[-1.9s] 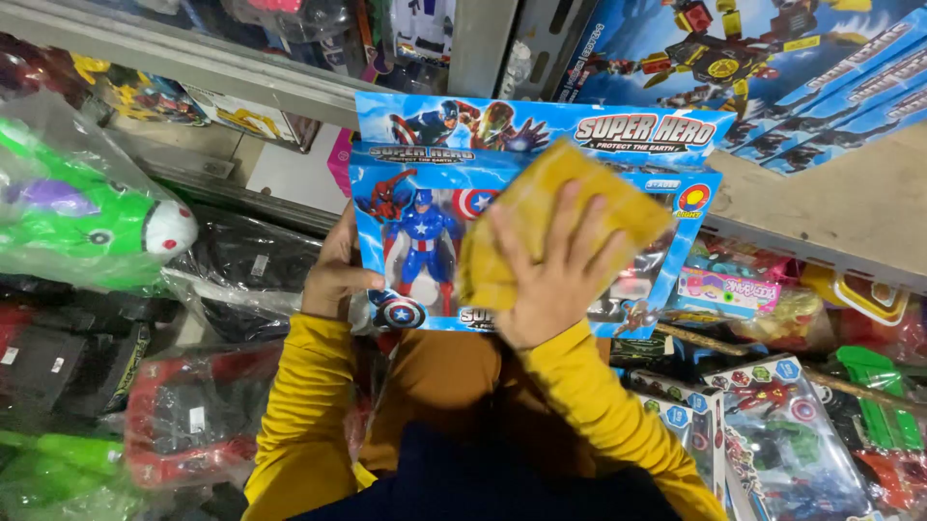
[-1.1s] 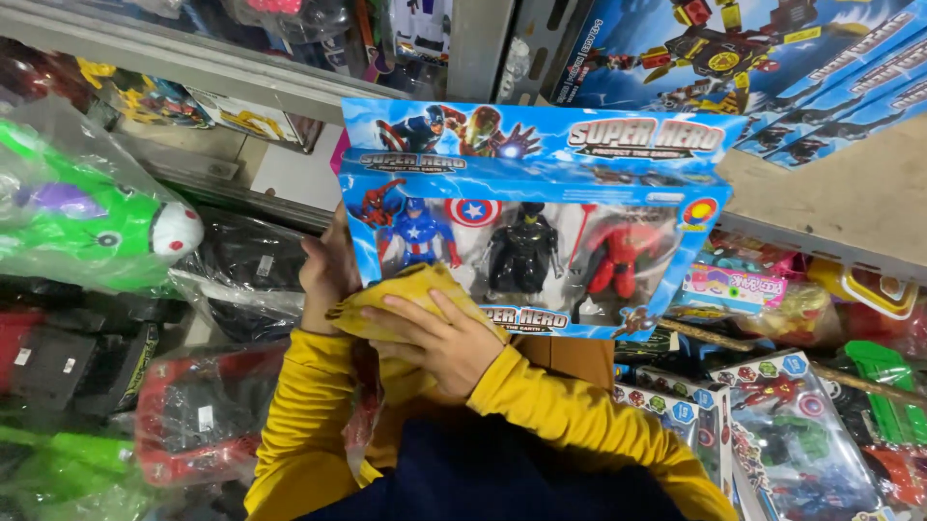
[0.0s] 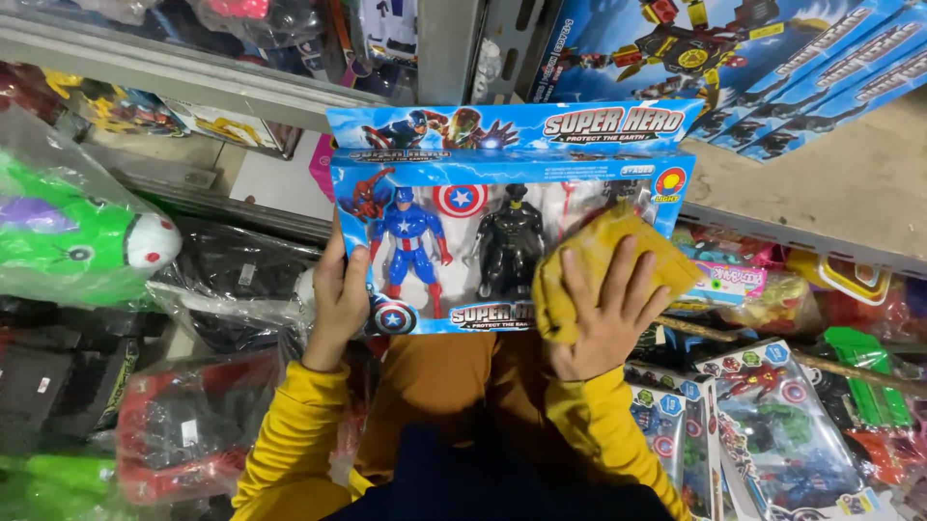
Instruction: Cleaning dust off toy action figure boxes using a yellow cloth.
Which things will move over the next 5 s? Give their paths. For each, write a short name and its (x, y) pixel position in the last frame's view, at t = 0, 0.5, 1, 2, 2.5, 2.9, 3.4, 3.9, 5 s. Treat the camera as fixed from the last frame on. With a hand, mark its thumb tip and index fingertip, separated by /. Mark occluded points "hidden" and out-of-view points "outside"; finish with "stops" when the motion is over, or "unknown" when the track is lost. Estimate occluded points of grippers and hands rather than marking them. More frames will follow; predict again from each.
yellow cloth: (611, 272) (566, 296) (498, 202) (439, 325) (636, 256) (628, 195) (593, 185) (586, 171) (595, 162)
left hand: (360, 248)/(357, 209) (363, 252)/(362, 213) (337, 257)/(353, 208) (367, 251)/(328, 201) (389, 262)/(363, 221) (371, 256)/(356, 223) (374, 260)/(358, 226) (360, 255)/(346, 217) (366, 258)/(357, 227)
right hand: (546, 303)/(560, 253) (522, 337)/(508, 289) (421, 270)/(424, 188) (434, 366)/(379, 329) (573, 282)/(589, 233) (552, 232)/(573, 172) (520, 232)/(527, 147) (579, 227)/(535, 174) (599, 219)/(540, 190)

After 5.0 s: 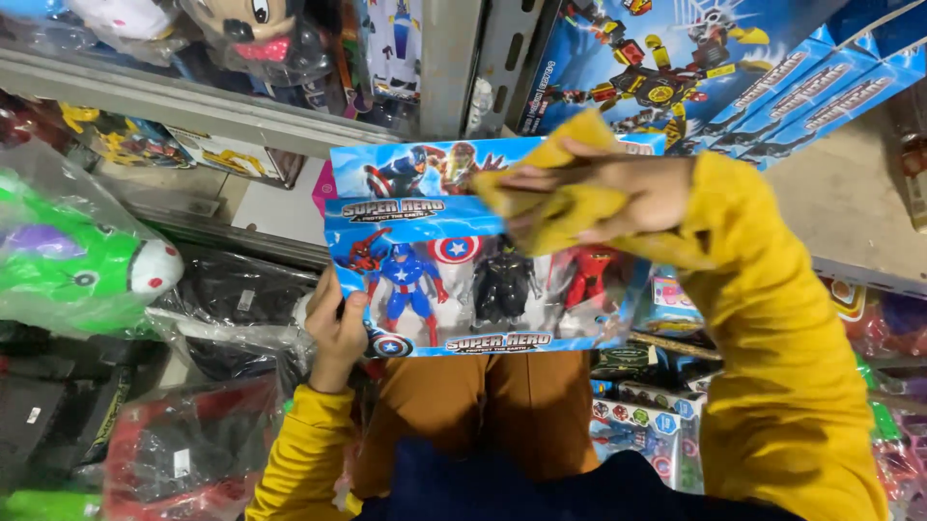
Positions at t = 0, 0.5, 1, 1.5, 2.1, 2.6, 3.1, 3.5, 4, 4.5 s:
blue Super Hero action figure box: (498, 249) (499, 251) (502, 255) (503, 256) (512, 262) (511, 268) (507, 266) (565, 231) (610, 231) (582, 232)
yellow cloth: (572, 195) (586, 213) (586, 213) (648, 324) (693, 281) (704, 267) (678, 284) (786, 318) (893, 175) (749, 277)
left hand: (360, 287)/(352, 257) (363, 284)/(358, 256) (367, 284)/(360, 252) (368, 282)/(362, 254) (371, 284)/(353, 244) (373, 286)/(358, 245) (366, 288)/(350, 249) (410, 321)/(376, 283) (489, 332)/(461, 242) (467, 328)/(452, 268)
right hand: (578, 247)/(522, 222) (593, 270)/(527, 227) (579, 270)/(520, 228) (635, 327)/(643, 287) (647, 302)/(688, 238) (655, 287)/(719, 225) (634, 305)/(679, 253) (745, 321)/(726, 289) (805, 187)/(846, 152) (677, 281)/(684, 273)

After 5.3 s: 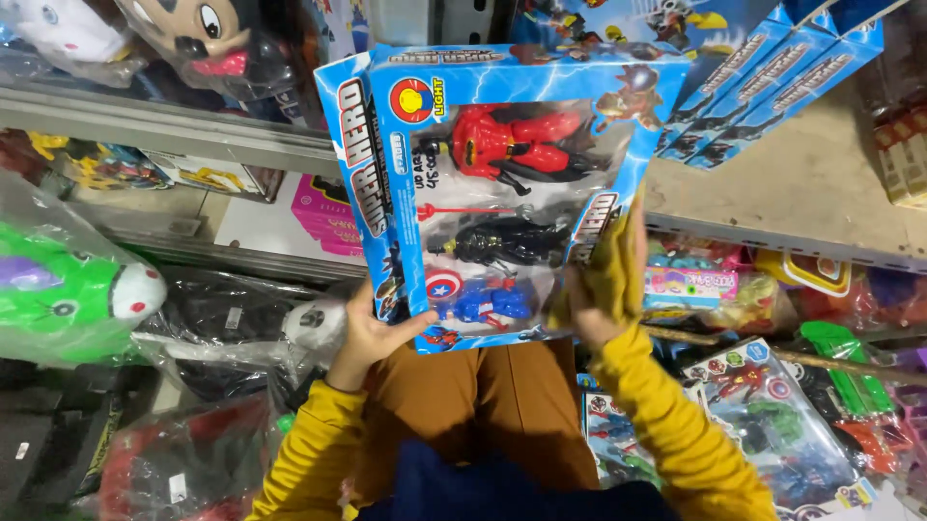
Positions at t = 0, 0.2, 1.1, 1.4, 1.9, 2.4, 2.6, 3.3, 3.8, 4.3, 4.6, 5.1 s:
blue Super Hero action figure box: (501, 203) (511, 196) (508, 196) (514, 202) (495, 199) (502, 203) (512, 204) (521, 263) (542, 271) (476, 244) (464, 250) (458, 248)
yellow cloth: (614, 269) (643, 231) (617, 279) (602, 313) (609, 279) (594, 313) (666, 204) (720, 241) (700, 204) (673, 178) (662, 167) (651, 179)
left hand: (431, 316)/(416, 270) (435, 316)/(419, 272) (437, 316)/(413, 261) (436, 315)/(413, 260) (431, 316)/(410, 260) (433, 317)/(411, 263) (437, 318)/(419, 267) (307, 289)/(352, 205) (426, 269)/(389, 192) (349, 268)/(312, 215) (330, 270)/(296, 218) (328, 268)/(294, 218)
right hand: (568, 269)/(610, 207) (593, 233)/(652, 154) (583, 276)/(624, 211) (569, 309)/(610, 244) (582, 269)/(615, 216) (561, 287)/(597, 237) (617, 216)/(681, 143) (676, 266)/(663, 195) (675, 244)/(649, 193) (626, 208)/(647, 164) (616, 184)/(644, 133) (610, 201)/(619, 170)

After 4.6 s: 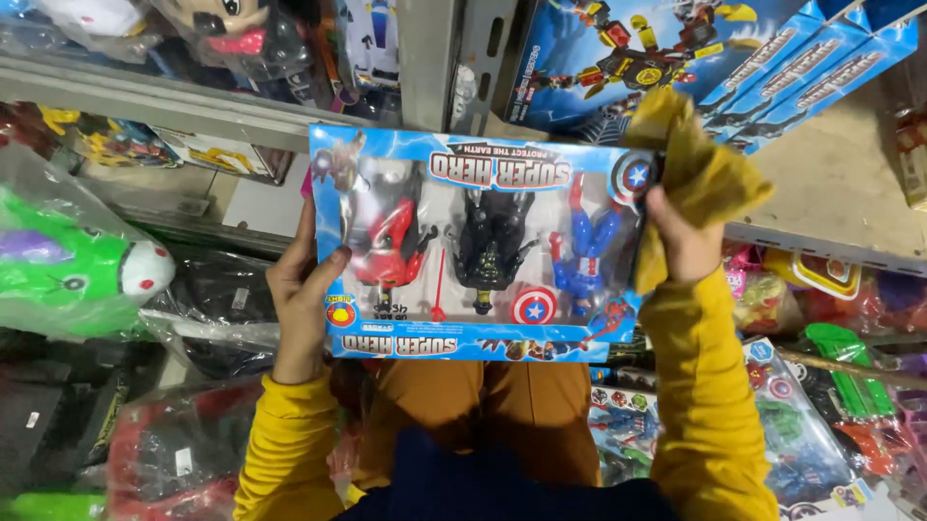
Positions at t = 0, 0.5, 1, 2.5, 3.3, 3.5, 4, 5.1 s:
blue Super Hero action figure box: (484, 246) (476, 243) (480, 240) (489, 231) (524, 284) (557, 330) (528, 207) (508, 242)
yellow cloth: (698, 174) (683, 184) (691, 242) (685, 236) (707, 214) (720, 268) (744, 286) (533, 192)
left hand: (345, 257)/(313, 201) (343, 255)/(311, 200) (341, 251)/(307, 198) (349, 242)/(323, 191) (366, 278)/(378, 216) (433, 306)/(448, 264) (397, 260)/(379, 210) (339, 268)/(376, 217)
right hand: (648, 188)/(682, 137) (637, 204)/(649, 173) (640, 258)/(649, 230) (642, 234)/(656, 205) (674, 219)/(658, 213) (695, 288)/(682, 265) (737, 287)/(773, 256) (454, 253)/(449, 196)

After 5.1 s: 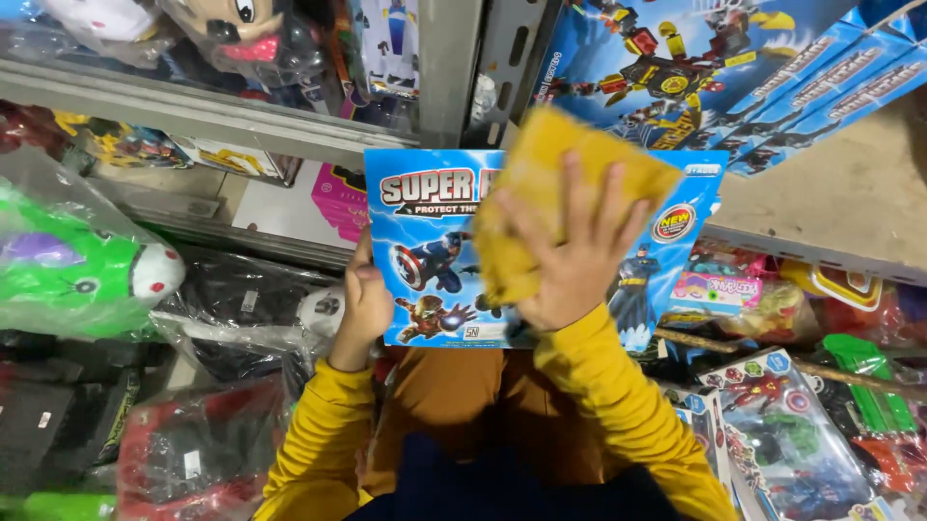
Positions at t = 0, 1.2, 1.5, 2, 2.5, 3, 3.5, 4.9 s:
blue Super Hero action figure box: (533, 246) (543, 246) (537, 244) (523, 244) (529, 239) (523, 222) (531, 228) (537, 233)
yellow cloth: (565, 197) (569, 236) (560, 272) (672, 215) (584, 309) (585, 277) (445, 318) (424, 254)
left hand: (363, 271)/(397, 218) (371, 254)/(397, 207) (386, 238)/(393, 207) (379, 244)/(390, 215) (385, 234)/(396, 203) (396, 242)/(395, 203) (385, 231)/(381, 186) (406, 298)/(389, 222)
right hand: (482, 258)/(478, 199) (500, 275)/(517, 217) (514, 306)/(487, 270) (621, 253)/(648, 197) (538, 351)/(521, 308) (536, 305)/(556, 256) (445, 372)/(388, 337) (422, 288)/(364, 251)

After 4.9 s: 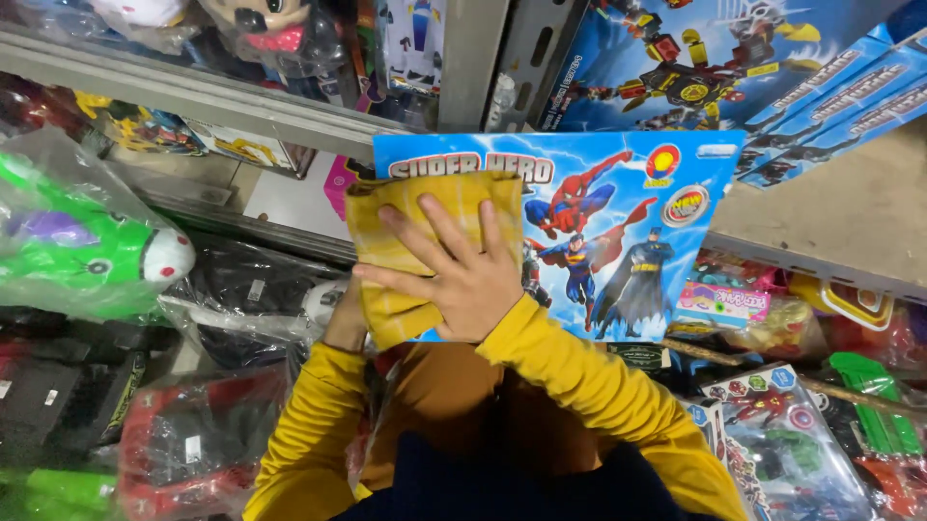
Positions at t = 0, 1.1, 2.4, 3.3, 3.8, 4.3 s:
blue Super Hero action figure box: (545, 237) (517, 263) (511, 260) (520, 258) (538, 253) (540, 252)
yellow cloth: (432, 252) (678, 239) (604, 304) (633, 181) (427, 245) (496, 270)
left hand: (412, 296)/(398, 221) (389, 304)/(388, 235) (391, 305)/(386, 232) (393, 306)/(391, 231) (393, 287)/(396, 223) (399, 284)/(397, 220)
right hand: (428, 286)/(373, 246) (593, 290)/(606, 233) (535, 354)/(571, 287) (604, 197)/(678, 146) (413, 267)/(395, 192) (446, 319)/(459, 251)

